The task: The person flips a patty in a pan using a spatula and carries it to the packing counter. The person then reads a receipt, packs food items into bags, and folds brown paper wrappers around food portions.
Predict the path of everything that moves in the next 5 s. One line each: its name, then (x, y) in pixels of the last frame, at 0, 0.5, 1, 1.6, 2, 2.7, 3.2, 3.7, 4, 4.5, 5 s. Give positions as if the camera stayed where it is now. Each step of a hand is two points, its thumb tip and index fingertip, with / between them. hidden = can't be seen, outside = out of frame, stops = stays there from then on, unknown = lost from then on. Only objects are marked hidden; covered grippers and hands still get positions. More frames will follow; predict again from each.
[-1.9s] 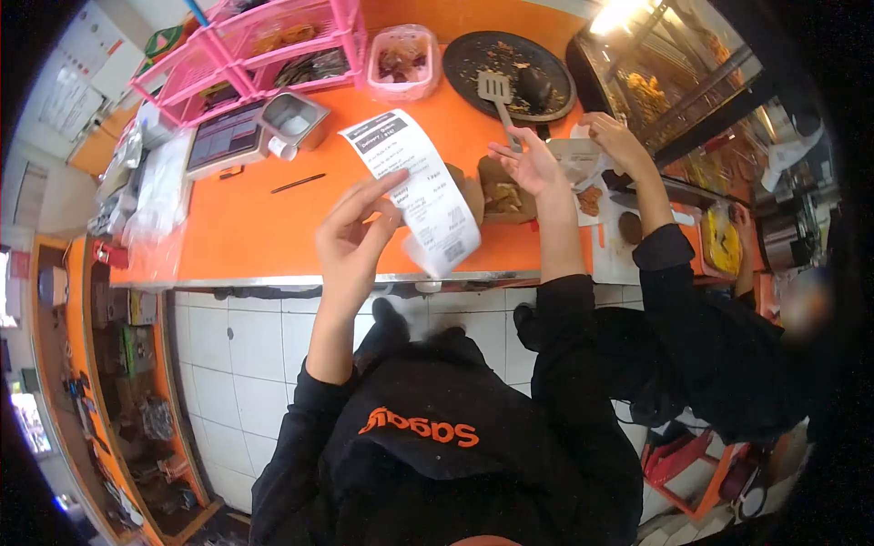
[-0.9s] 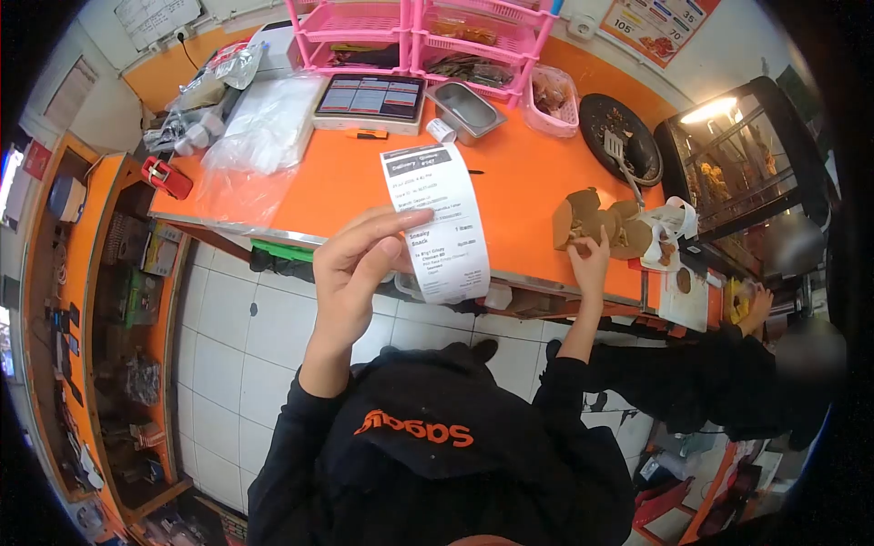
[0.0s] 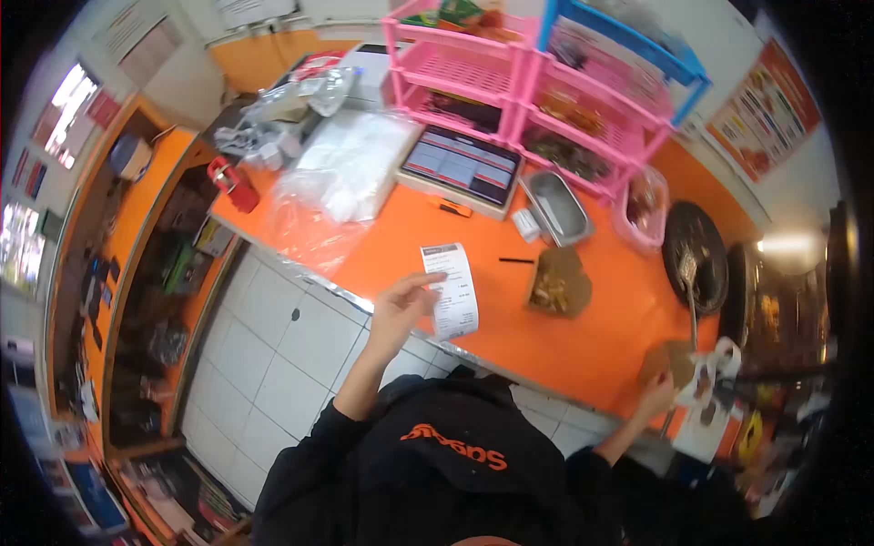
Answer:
white paper receipt: (451, 289) (408, 251) (473, 240) stops
brown paper takeaway box: (665, 367) (598, 304) (628, 290) stops
clear bag of brown seasoning: hidden (285, 112) (285, 112) (277, 115) (269, 57) (508, 180) (530, 226) (540, 233) (545, 233) (558, 235) (560, 238)
left hand: (432, 296)/(440, 277) (397, 250)/(397, 232) (348, 228)/(359, 208) (265, 178)/(276, 169) (247, 130)/(260, 121) (449, 168)/(462, 167) (514, 212)/(515, 184) (542, 225)/(542, 185) (551, 223)/(553, 183) (571, 225)/(577, 179) (575, 233)/(585, 185)
right hand: (660, 372)/(665, 372) (591, 322)/(594, 321) (392, 125)/(396, 121) (276, 110)/(274, 106) (261, 38)/(267, 36) (536, 186)/(547, 188) (581, 267)/(580, 270) (580, 283)/(578, 286) (578, 285)/(575, 288) (579, 288)/(576, 288) (577, 292)/(574, 291)

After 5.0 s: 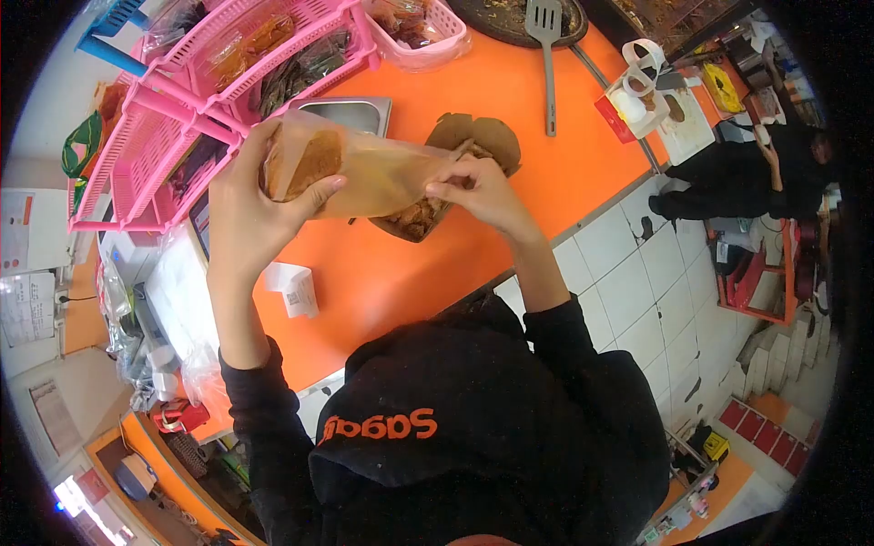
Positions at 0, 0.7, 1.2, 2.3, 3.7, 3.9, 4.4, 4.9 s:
clear bag of brown seasoning: (355, 169) (353, 157) (356, 157) (359, 162) (354, 177) (348, 209) (170, 278) (100, 321)
left hand: (337, 184)/(287, 125) (343, 173)/(290, 107) (343, 166)/(292, 104) (343, 182)/(286, 125) (328, 195)/(263, 149) (308, 255)/(262, 226) (256, 364)/(231, 349) (176, 423)/(166, 415)
right hand: (432, 190)/(430, 189) (423, 188)/(423, 187) (423, 189)/(427, 187) (431, 184)/(436, 181) (433, 177)/(438, 173) (424, 176)/(429, 170) (89, 333)/(84, 324) (71, 357)/(71, 352)

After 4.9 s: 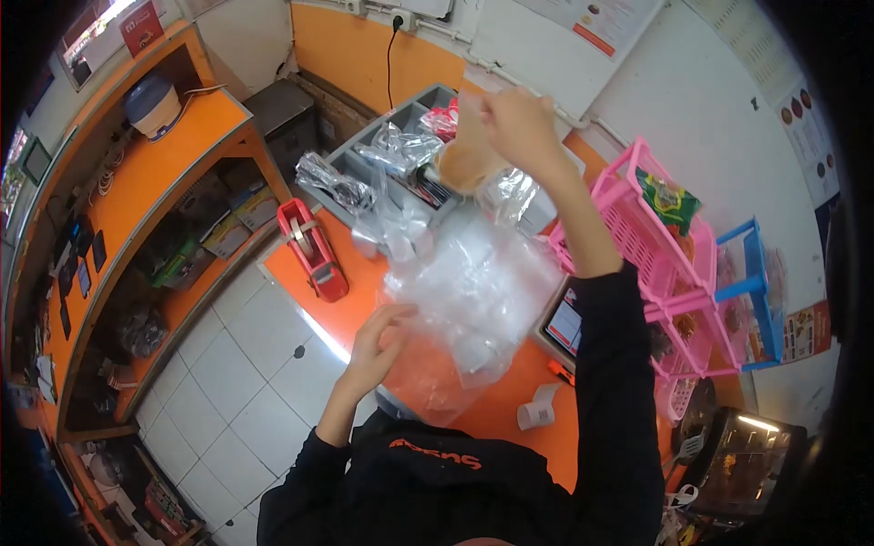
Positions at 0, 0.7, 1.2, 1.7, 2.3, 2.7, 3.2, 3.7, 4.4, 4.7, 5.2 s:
clear bag of brown seasoning: (471, 147) (434, 160) (444, 146) (331, 69) (403, 125) (409, 121) stops
silver foil pouch: (402, 146) (402, 146) (402, 146) (410, 100) (643, 189) (673, 378) (659, 443) (676, 453) (666, 473) (667, 499) (659, 497)
left hand: (407, 330)/(412, 309) (419, 174)/(395, 123) (429, 168)/(414, 148) (361, 80)/(345, 82) (439, 141)/(425, 103) (641, 388)/(640, 354) (648, 456)/(646, 435) (669, 450)/(657, 448) (655, 488)/(657, 476) (642, 512)/(658, 494) (670, 463)/(675, 453)
right hand: (490, 120)/(493, 119) (422, 110)/(426, 110) (431, 132)/(432, 130) (425, 79)/(431, 82) (690, 165)/(682, 174) (740, 379)/(725, 382) (692, 491)/(688, 485) (666, 496)/(665, 489) (655, 494)/(657, 486) (655, 512)/(660, 491) (661, 509)/(664, 509)

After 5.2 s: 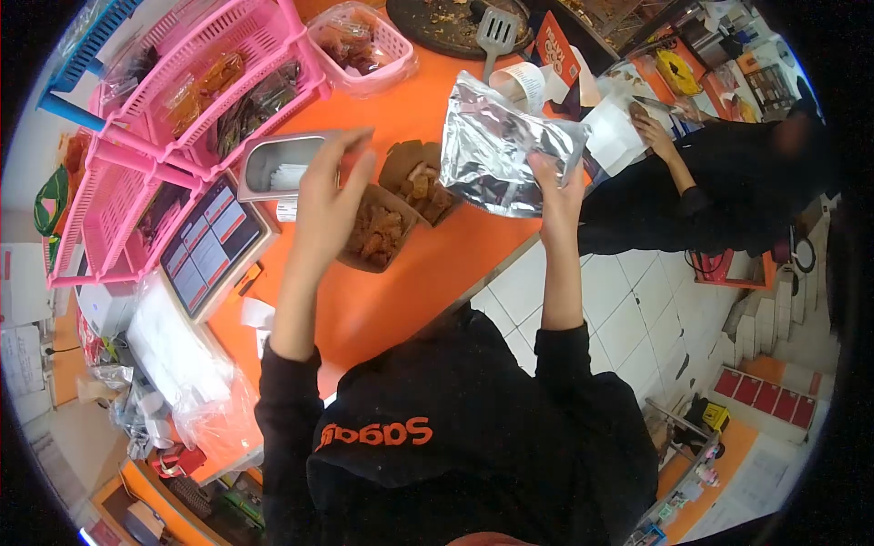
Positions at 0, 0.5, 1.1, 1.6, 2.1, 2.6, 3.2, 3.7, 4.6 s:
brown paper takeaway box: (376, 229) (376, 229) (376, 229) (376, 229) (376, 229) (376, 229) (376, 229) (369, 226) (349, 287)
silver foil pouch: (505, 150) (479, 148) (510, 151) (511, 170) (89, 401) (76, 427) (110, 400) (109, 410) (109, 410)
left hand: (372, 160)/(368, 134) (383, 141)/(380, 122) (363, 147)/(362, 131) (449, 265)/(431, 232) (99, 404)/(90, 403) (72, 435)/(65, 427) (99, 420)/(89, 413) (376, 310)/(315, 259) (366, 327)/(341, 289)
right hand: (534, 158)/(550, 139) (493, 152)/(522, 126) (537, 160)/(553, 147) (524, 195)/(488, 185) (179, 362)/(177, 361) (187, 362)/(186, 351) (387, 258)/(385, 263) (404, 228)/(420, 239) (382, 325)/(356, 279)

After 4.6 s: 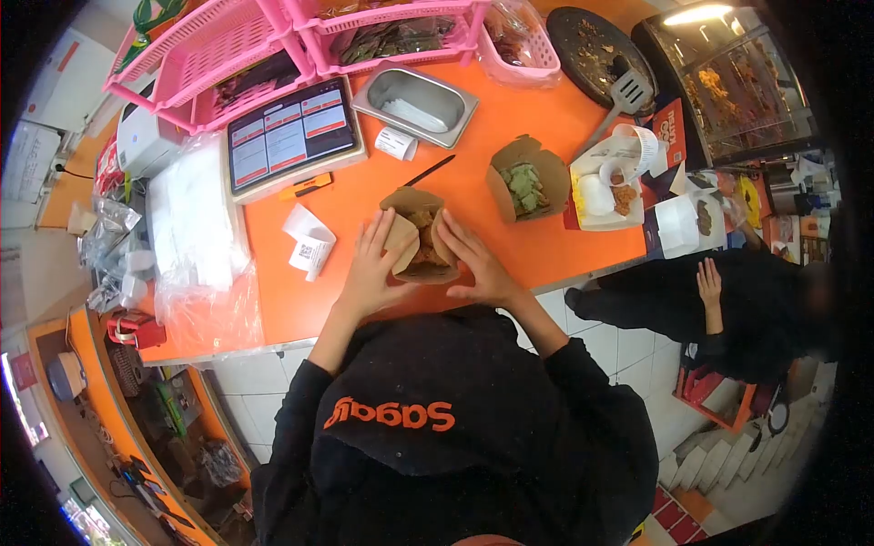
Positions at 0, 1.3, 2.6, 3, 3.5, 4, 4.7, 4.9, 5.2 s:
brown paper takeaway box: (419, 238) (405, 217) (418, 258) stops
left hand: (416, 281)/(416, 234) (391, 233)/(384, 199) (403, 254)/(405, 226) (404, 252)/(410, 217) (400, 259)/(414, 226) (411, 257)/(412, 250) (415, 265)/(413, 258) stops
right hand: (442, 286)/(438, 231) (405, 236)/(403, 189) (426, 274)/(430, 272) (416, 275)/(423, 265) (422, 262)/(424, 255) stops

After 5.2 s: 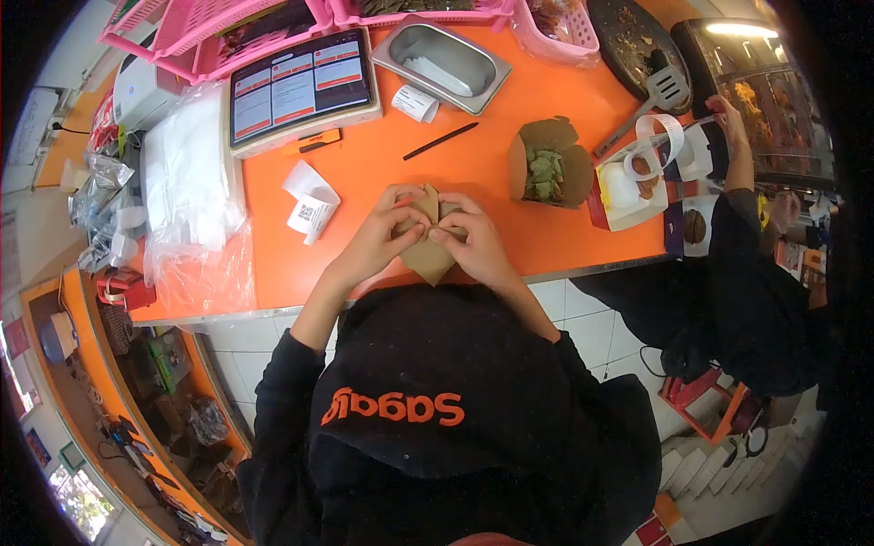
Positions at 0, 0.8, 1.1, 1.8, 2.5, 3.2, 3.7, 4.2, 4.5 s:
brown paper takeaway box: (430, 236) (434, 238) (432, 237) (399, 199) (376, 174) stops
brown paper takeaway box: (550, 165) (550, 165) (550, 165) (550, 165) (513, 201) (483, 198) (496, 204) (489, 220) (489, 246)
left hand: (423, 233)/(424, 228) (426, 236)/(422, 225) (424, 234)/(424, 223) (402, 213)/(391, 188) (493, 259)/(509, 200) (467, 241)/(471, 192) (492, 214)/(508, 171) (481, 245)/(484, 200) (482, 262)/(486, 233)
right hand: (434, 236)/(437, 232) (439, 220)/(438, 222) (439, 220)/(437, 222) (487, 172)/(492, 160) (510, 266)/(535, 239) (489, 260)/(495, 229) (507, 210)/(540, 163) (501, 219)/(521, 181) (497, 237)/(500, 196)

